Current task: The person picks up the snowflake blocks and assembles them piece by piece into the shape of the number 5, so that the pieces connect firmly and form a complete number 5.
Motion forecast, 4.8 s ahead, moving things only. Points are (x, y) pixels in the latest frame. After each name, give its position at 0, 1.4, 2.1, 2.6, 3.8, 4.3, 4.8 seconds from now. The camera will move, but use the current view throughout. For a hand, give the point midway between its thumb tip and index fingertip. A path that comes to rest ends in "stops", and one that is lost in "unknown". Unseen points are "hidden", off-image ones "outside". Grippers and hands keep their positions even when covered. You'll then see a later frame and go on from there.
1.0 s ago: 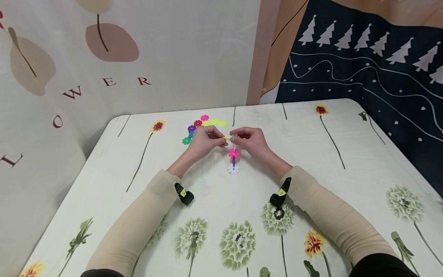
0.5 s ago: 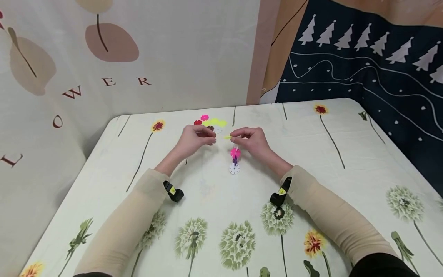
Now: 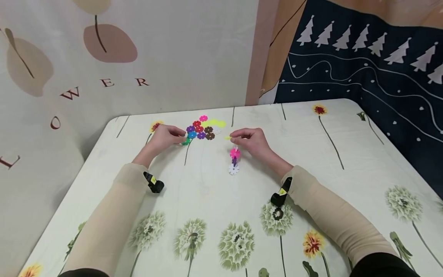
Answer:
green snowflake block: (186, 141) (211, 142) (217, 141) stops
left hand: (180, 137) (206, 139) (211, 138) stops

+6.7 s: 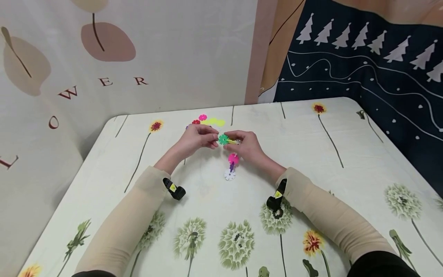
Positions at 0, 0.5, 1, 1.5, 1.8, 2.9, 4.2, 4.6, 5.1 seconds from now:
blue snowflake block: hidden hidden (193, 133) (192, 134) (192, 134) (209, 142) (214, 141) (216, 142) (218, 145)
left hand: (211, 135) (194, 131) (186, 131) (186, 133) (187, 134) (203, 141) (207, 141) (209, 143) (210, 146)

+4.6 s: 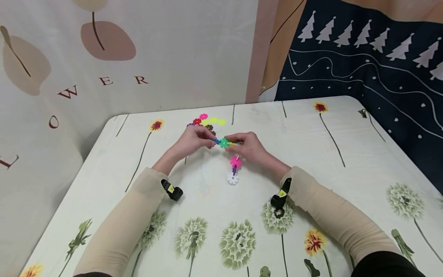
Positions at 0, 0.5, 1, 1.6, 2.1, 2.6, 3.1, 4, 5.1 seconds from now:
chain of connected snowflake blocks: (236, 162) (237, 165) (240, 164) (241, 163) (242, 165) (243, 165) (247, 163) stops
green snowflake block: (224, 143) (225, 146) (227, 145) (229, 144) (231, 146) (234, 149) stops
blue snowflake block: (217, 142) (219, 144) (220, 144) (223, 143) (224, 143) stops
left hand: (210, 142) (211, 146) (211, 145) (213, 144) (213, 144) (191, 131) (202, 134) (206, 134) (208, 143)

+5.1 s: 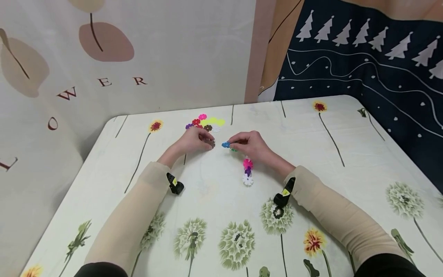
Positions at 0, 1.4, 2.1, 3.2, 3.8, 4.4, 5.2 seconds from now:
chain of connected snowflake blocks: (248, 164) (248, 165) (247, 167) (241, 172) (240, 175) stops
green snowflake block: (234, 149) (234, 151) (235, 152) (234, 151) (238, 154) (243, 154) (248, 155)
blue snowflake block: (226, 145) (227, 145) (226, 146) (230, 145) (232, 148) (238, 146) (244, 146)
brown snowflake block: (210, 142) (219, 145) (221, 147) (224, 142) (227, 143) (234, 142) (241, 141)
left hand: (207, 144) (213, 143) (215, 145) (214, 139) (212, 138) (182, 127) (195, 133)
right hand: (223, 145) (224, 146) (223, 148) (223, 141) (223, 140) (229, 139) (236, 138)

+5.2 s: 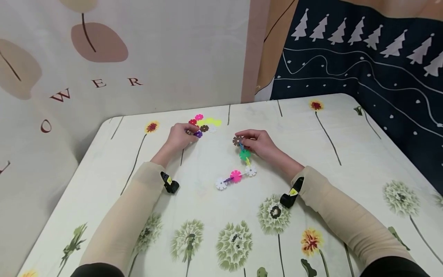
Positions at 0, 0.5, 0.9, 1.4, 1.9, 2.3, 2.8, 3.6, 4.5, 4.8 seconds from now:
chain of connected snowflake blocks: (236, 176) (236, 176) (235, 175) (235, 173) (231, 172) (228, 172) (225, 173) stops
green snowflake block: (245, 155) (245, 155) (246, 154) (247, 155) (246, 155) (242, 155) (239, 156) (237, 156) stops
purple snowflake block: (199, 134) (200, 137) (202, 139) (205, 142) (221, 143) (227, 141) stops
right hand: (233, 138) (235, 138) (236, 138) (238, 138) (239, 137) (237, 138) (233, 138) (230, 138) (224, 137) (223, 137)

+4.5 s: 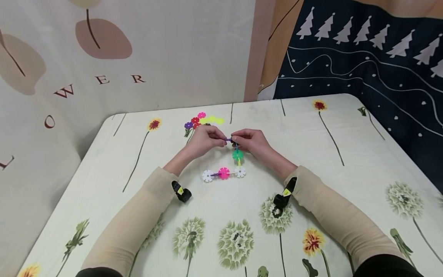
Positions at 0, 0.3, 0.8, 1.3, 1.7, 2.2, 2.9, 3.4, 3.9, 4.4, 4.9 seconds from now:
purple snowflake block: (188, 125) (188, 125) (188, 125) (188, 125) (188, 125) (190, 124) (188, 128) (191, 136) (208, 134) (217, 139) (219, 141)
left hand: (219, 142) (219, 142) (220, 141) (195, 125) (177, 120) (183, 123) (182, 129) (185, 134) (202, 131) (210, 135) (212, 138)

